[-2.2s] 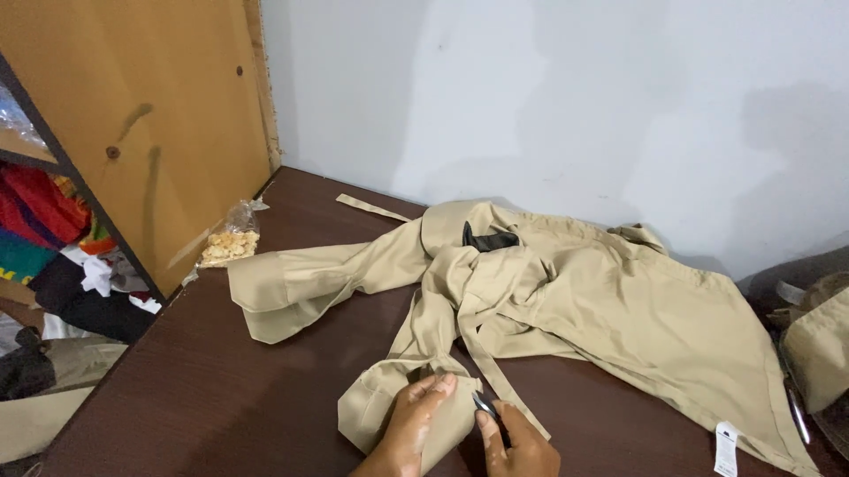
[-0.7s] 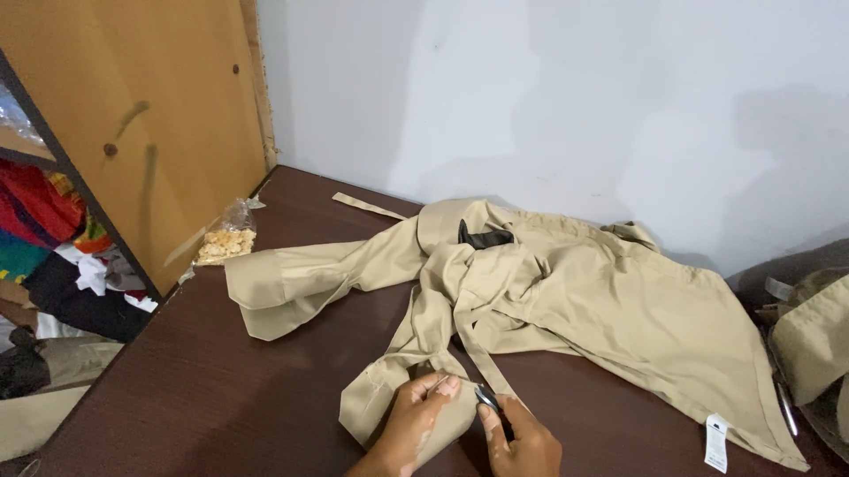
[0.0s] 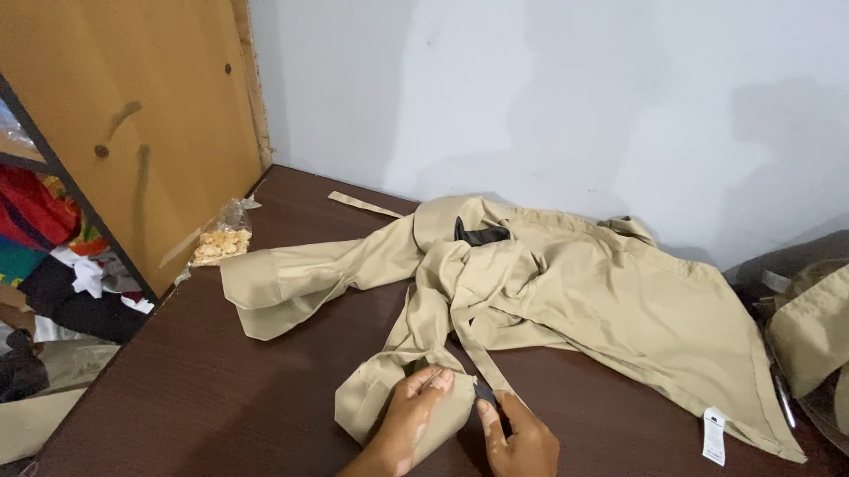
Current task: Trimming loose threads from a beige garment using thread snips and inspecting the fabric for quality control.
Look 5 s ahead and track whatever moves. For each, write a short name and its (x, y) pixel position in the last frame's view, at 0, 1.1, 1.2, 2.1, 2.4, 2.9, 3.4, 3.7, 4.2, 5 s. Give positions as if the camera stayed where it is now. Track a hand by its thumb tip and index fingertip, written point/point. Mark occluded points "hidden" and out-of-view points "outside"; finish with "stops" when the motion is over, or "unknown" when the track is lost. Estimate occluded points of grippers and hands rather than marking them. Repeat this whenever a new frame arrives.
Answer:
black thread snips: (491, 401) (489, 432) (489, 426) (504, 422) (464, 473) (480, 403) (505, 411) (494, 413) (488, 416) (475, 403)
left hand: (449, 373)/(458, 374) (448, 374)/(455, 375) (446, 373)/(451, 368) (462, 390)/(471, 398) (437, 365)/(446, 366) (436, 362)/(445, 363) (447, 373)/(455, 385) (459, 388)/(469, 392) (456, 388)/(461, 392) (435, 361)/(415, 353)
right hand: (483, 407)/(492, 398) (465, 421)/(484, 454) (465, 414)/(487, 432) (488, 417)/(482, 418) (434, 465)/(448, 476) (471, 410)/(485, 395) (481, 400)/(484, 394) (483, 410)/(483, 410) (480, 420)/(485, 424) (468, 409)/(473, 399)

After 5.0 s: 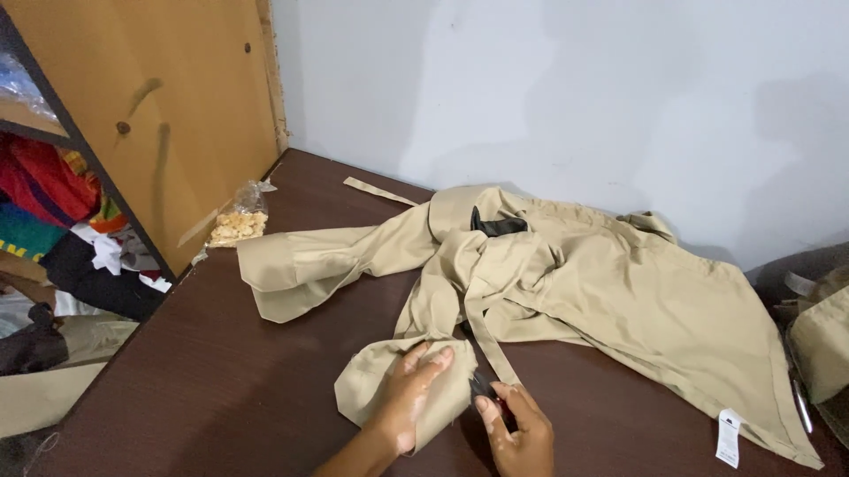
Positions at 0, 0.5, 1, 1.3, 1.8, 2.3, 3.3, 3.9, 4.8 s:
black thread snips: (488, 395) (497, 420) (498, 444) (519, 422) (530, 418) (537, 412) (541, 396) (533, 396) (516, 382)
left hand: (451, 352)/(429, 342) (444, 351)/(428, 338) (457, 357)/(455, 350) (482, 383)/(497, 385) (479, 379)/(492, 378) (493, 415)/(500, 399) (462, 447)/(466, 445) (461, 377)/(469, 376) (446, 363)/(429, 375)
right hand: (481, 400)/(486, 390) (470, 416)/(481, 419) (455, 446)/(460, 444) (490, 404)/(490, 397) (492, 405)/(497, 395) (512, 403)/(517, 446) (505, 402)/(494, 373) (508, 385)/(519, 363) (505, 387)/(503, 383)

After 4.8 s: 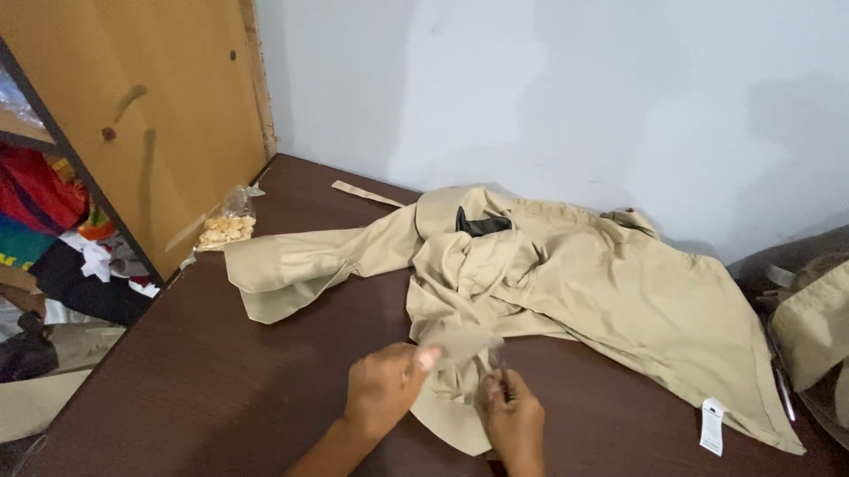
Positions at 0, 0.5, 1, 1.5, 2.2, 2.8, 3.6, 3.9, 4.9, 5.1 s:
black thread snips: (503, 378) (515, 383) (521, 390) (529, 390) (507, 391) (522, 385) (504, 394) (501, 396) (485, 392) (485, 392)
left hand: (431, 358)/(415, 370) (369, 315)/(382, 306) (412, 326)/(425, 330) (460, 381)/(465, 357) (451, 368)/(457, 365) (447, 366)/(450, 356) (439, 356)/(439, 339) (450, 367)/(451, 349) (439, 356)/(439, 340) (440, 358)/(443, 343)
right hand: (492, 383)/(490, 379) (502, 375)/(500, 373) (509, 377)/(507, 377) (503, 374)/(504, 372) (478, 382)/(476, 381) (486, 378)/(492, 386) (473, 387)/(477, 370) (481, 386)/(476, 388) (474, 399)/(481, 385) (477, 395)/(478, 393)

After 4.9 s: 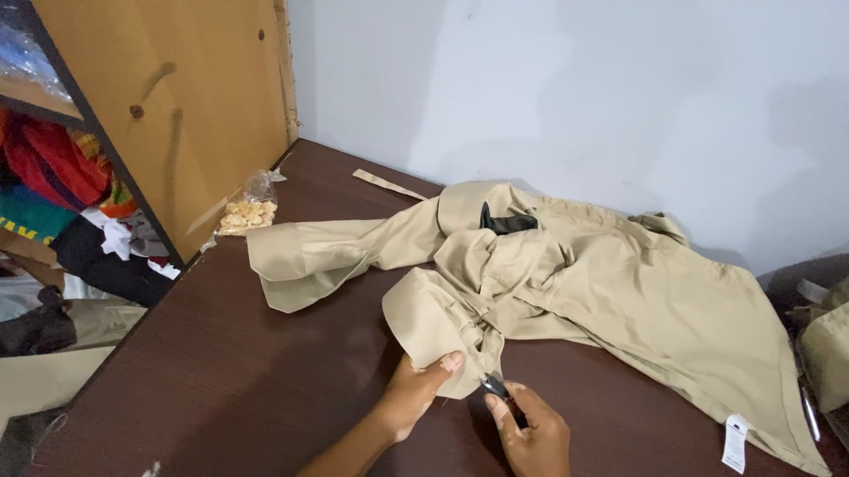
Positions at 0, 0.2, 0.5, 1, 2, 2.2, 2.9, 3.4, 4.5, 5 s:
black thread snips: (503, 395) (504, 395) (503, 396) (504, 393) (504, 392) (502, 393) (506, 394) (521, 408) (523, 389) (523, 388)
left hand: (458, 356)/(457, 339) (460, 358)/(461, 343) (460, 358)/(459, 342) (467, 365)/(466, 351) (473, 372)/(475, 352) (475, 374)/(475, 355) (477, 379)/(478, 355) (483, 384)/(490, 364) (457, 351)/(463, 339) (466, 374)/(472, 346)
right hand: (492, 401)/(499, 387) (496, 398)/(496, 396) (493, 402)/(499, 394) (494, 397)/(498, 395) (499, 395)/(499, 392) (496, 396)/(500, 392) (500, 395)/(501, 402) (500, 395)/(500, 388) (496, 389)/(508, 393) (497, 383)/(487, 368)

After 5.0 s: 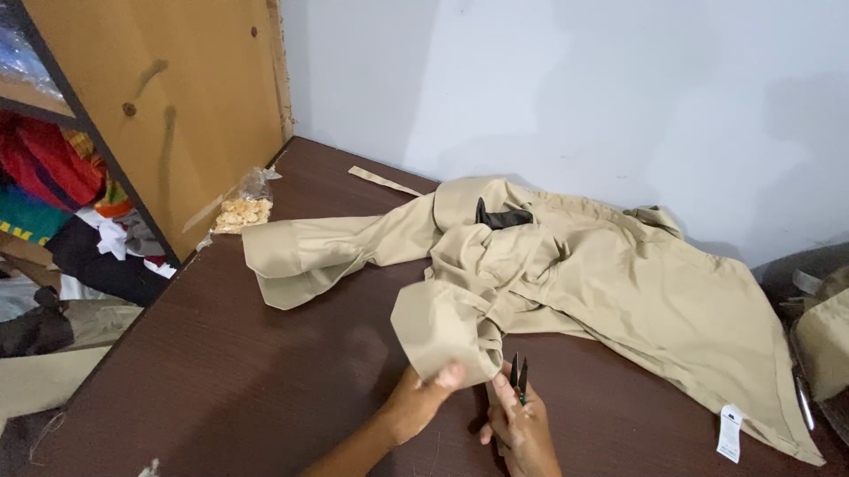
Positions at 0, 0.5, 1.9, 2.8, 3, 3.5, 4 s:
black thread snips: (519, 380) (532, 385) (549, 401) (510, 428) (523, 398) (510, 397) (516, 394)
left hand: (462, 367)/(467, 340) (472, 383)/(465, 371) (476, 378)/(482, 384) (472, 364)/(476, 368) (468, 361)/(473, 359) (476, 370)/(479, 378) (481, 375)/(481, 384)
right hand: (493, 376)/(484, 361) (503, 375)/(502, 364) (519, 384)/(516, 374) (492, 428)/(486, 402) (510, 394)/(517, 381) stops

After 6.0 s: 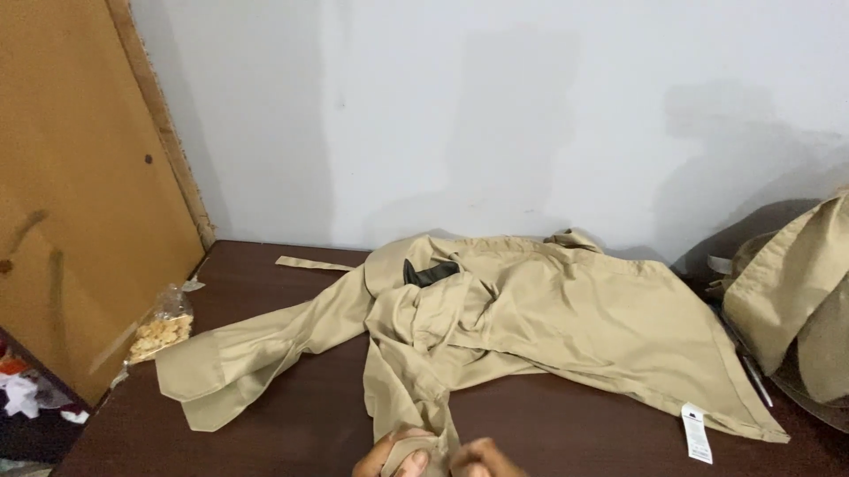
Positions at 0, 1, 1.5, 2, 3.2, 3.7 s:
black thread snips: hidden hidden hidden (491, 476) hidden (466, 474)
left hand: (422, 456)/(430, 439) (426, 463)/(428, 453) (396, 432)/(393, 420) (406, 440)/(411, 431) (442, 468)/(449, 465) (420, 451)/(425, 449)
right hand: (461, 454)/(451, 475) (443, 472)/outside unknown

